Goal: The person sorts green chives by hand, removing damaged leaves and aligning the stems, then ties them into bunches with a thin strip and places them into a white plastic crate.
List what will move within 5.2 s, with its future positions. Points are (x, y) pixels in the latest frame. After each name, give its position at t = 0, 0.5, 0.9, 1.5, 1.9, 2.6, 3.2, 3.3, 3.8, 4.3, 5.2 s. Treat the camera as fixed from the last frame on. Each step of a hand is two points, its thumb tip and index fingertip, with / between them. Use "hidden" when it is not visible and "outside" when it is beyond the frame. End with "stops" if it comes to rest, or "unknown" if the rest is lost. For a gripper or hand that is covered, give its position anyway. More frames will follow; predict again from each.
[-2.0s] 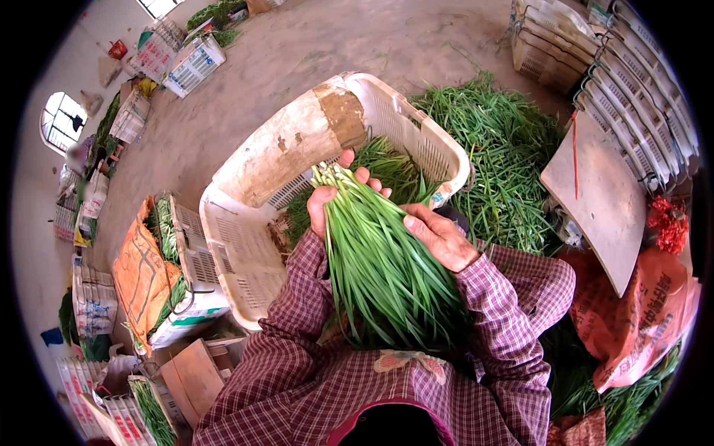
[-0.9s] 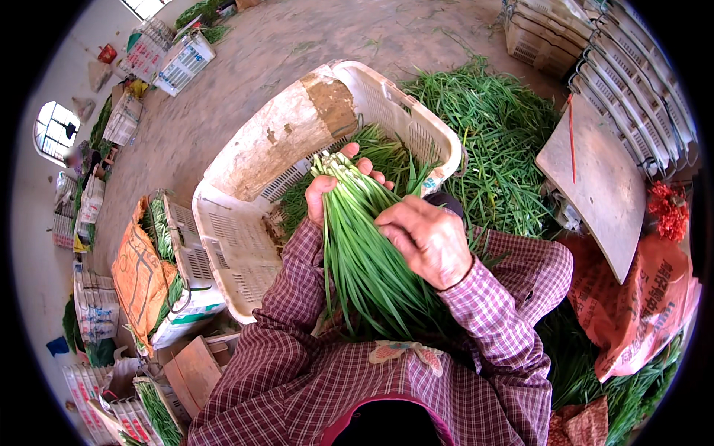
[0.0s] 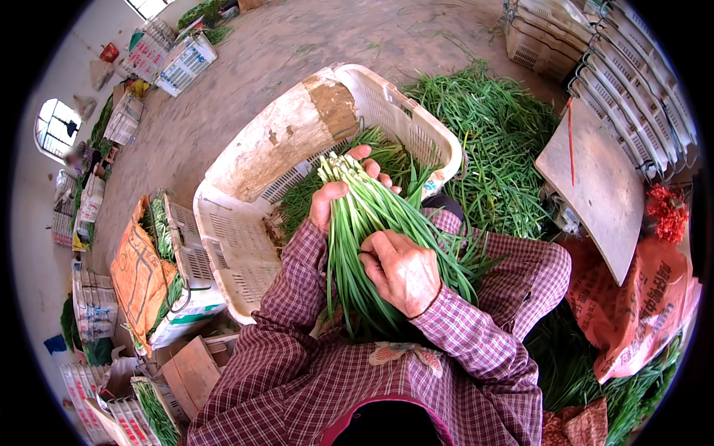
bunch of green chives: (377, 236) (368, 243) (366, 244) (383, 244) (387, 251) (397, 190) (376, 57) (385, 56) (447, 138) (604, 79) (542, 26)
left hand: (344, 187)/(368, 148) (343, 187)/(371, 149) (353, 188)/(376, 147) (353, 189)/(379, 151) (360, 191)/(378, 163) (386, 74)/(390, 66) outside outside (554, 176)/(566, 158) unknown
right hand: (372, 253)/(379, 250) (373, 214)/(373, 205) (373, 201)/(380, 199) (416, 158)/(406, 170) (478, 169)/(489, 145) (398, 132)/(404, 94) (479, 158)/(492, 140) (493, 148)/(510, 119) (448, 176)/(483, 135) (521, 73)/(606, 56) (561, 156)/(565, 161)

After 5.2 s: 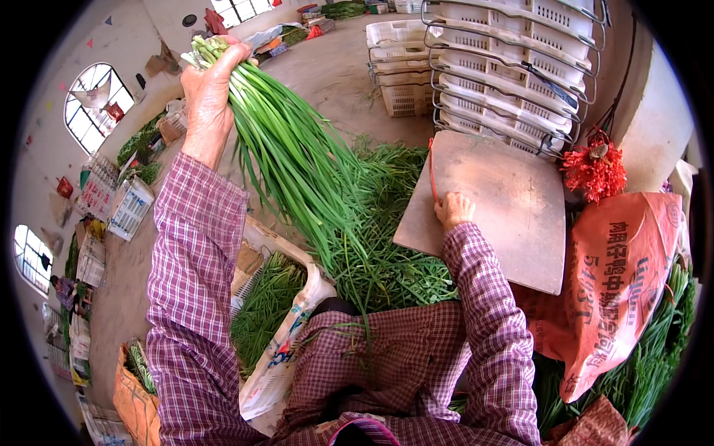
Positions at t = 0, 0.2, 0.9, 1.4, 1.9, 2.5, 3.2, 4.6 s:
bunch of green chives: (284, 139) (286, 136) (338, 121) (276, 160) (590, 129) (498, 231) (501, 213) (496, 209)
thin red tie strip: (432, 175) (446, 181) (468, 213) stops
left hand: (243, 47)/(237, 41) (246, 47)/(238, 43) (330, 17)/(317, 12) (290, 46)/(279, 41) outside (424, 191)/(426, 197) (465, 225)/(468, 188) (432, 198)/(429, 197)
right hand: (435, 205)/(444, 205) (451, 214)/(459, 216) (370, 171)/(386, 157) (464, 198)/(483, 159) (549, 161)/(626, 125) (487, 240)/(481, 205) (481, 222)/(486, 178) (475, 233)/(478, 187)

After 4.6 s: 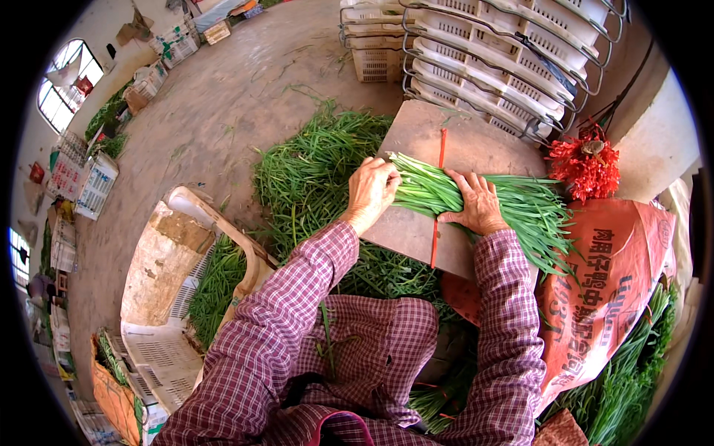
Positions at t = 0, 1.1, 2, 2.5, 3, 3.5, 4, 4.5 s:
left hand: (393, 179)/(390, 178) (388, 175)/(380, 175) (395, 169)/(387, 168) (428, 224)/(439, 161) (412, 215)/(421, 145) (405, 194)/(408, 170) (394, 199)/(402, 183) (387, 185)/(394, 177)
right hand: (442, 222)/(450, 169) (439, 221)/(450, 170) (439, 220)/(449, 170) (438, 220)/(448, 164) (462, 207)/(470, 172) (448, 195)/(453, 170) (451, 189)/(453, 169) (451, 189)/(453, 170)

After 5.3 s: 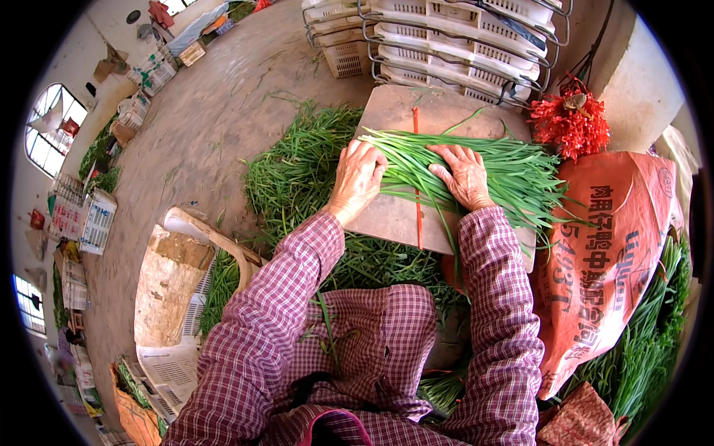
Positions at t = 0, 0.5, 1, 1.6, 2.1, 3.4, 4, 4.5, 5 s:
bunch of green chives: (457, 169) (456, 170) (457, 170) (457, 169) (457, 169) (450, 170) (444, 183) stops
left hand: (382, 167)/(381, 164) (346, 172)/(351, 163) (377, 165)/(381, 155) (380, 151)/(355, 140) (386, 171)/(381, 163) (280, 320)/(275, 317) (189, 382)/(189, 381) (237, 363)/(228, 352) (252, 373)/(242, 360)
right hand: (430, 167)/(432, 146) (431, 167)/(433, 146) (430, 166)/(432, 145) (431, 164)/(432, 145) (429, 166)/(432, 145) (447, 162)/(445, 135) (231, 323)/(227, 315) (220, 336)/(217, 330) (221, 335)/(219, 329)

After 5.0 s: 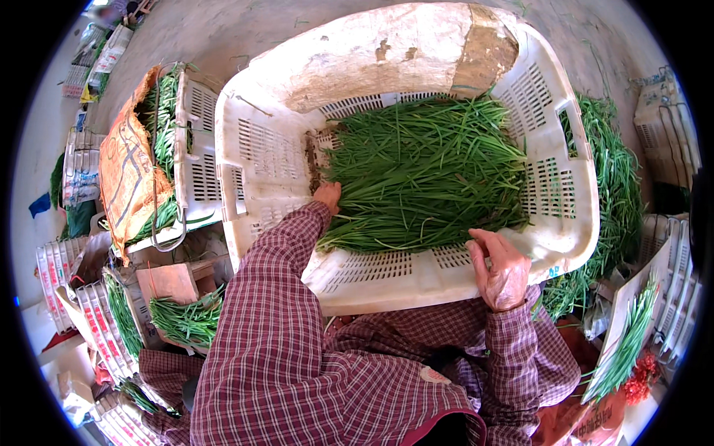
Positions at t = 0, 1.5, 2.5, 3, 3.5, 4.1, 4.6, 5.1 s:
bunch of chives with some yellow leaves: (407, 229) (412, 235) (398, 242) (428, 288) (590, 221) (583, 360) (588, 390) (588, 428)
left hand: (338, 210)/(339, 185) (343, 257)/(338, 220) (318, 251)/(320, 236) (340, 242)/(352, 231) outside/(515, 156) (573, 331)/(579, 319) (497, 369)/(513, 337) (494, 366)/(514, 332)
right hand: (474, 244)/(478, 233) (471, 242)/(477, 233) (434, 251)/(450, 200) (344, 258)/(321, 202) (648, 280)/(677, 189) (633, 382)/(668, 319) (634, 369)/(647, 303) (606, 358)/(624, 322)

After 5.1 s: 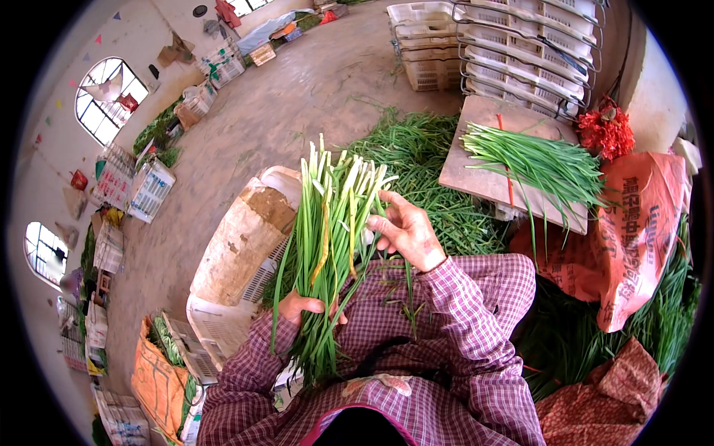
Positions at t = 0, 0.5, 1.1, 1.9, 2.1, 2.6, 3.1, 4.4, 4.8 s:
bunch of chives with some yellow leaves: (324, 251) (326, 257) (325, 256) (329, 260) (329, 262) (328, 263) (328, 261) (331, 264) (322, 259)
left hand: (320, 309)/(339, 289) (313, 310)/(328, 296) (324, 307)/(324, 283) (322, 313)/(322, 284) (326, 314)/(327, 283) (321, 315)/(322, 286) (322, 311)/(322, 282) (334, 306)/(340, 285) (315, 306)/(330, 289)
right hand: (370, 222)/(378, 196) (454, 180)/(461, 168) (437, 183)/(445, 178) (480, 162)/(484, 156) (378, 213)/(390, 193) (443, 163)/(450, 165) (389, 218)/(386, 207) (365, 268)/(365, 265) (409, 241)/(401, 231)

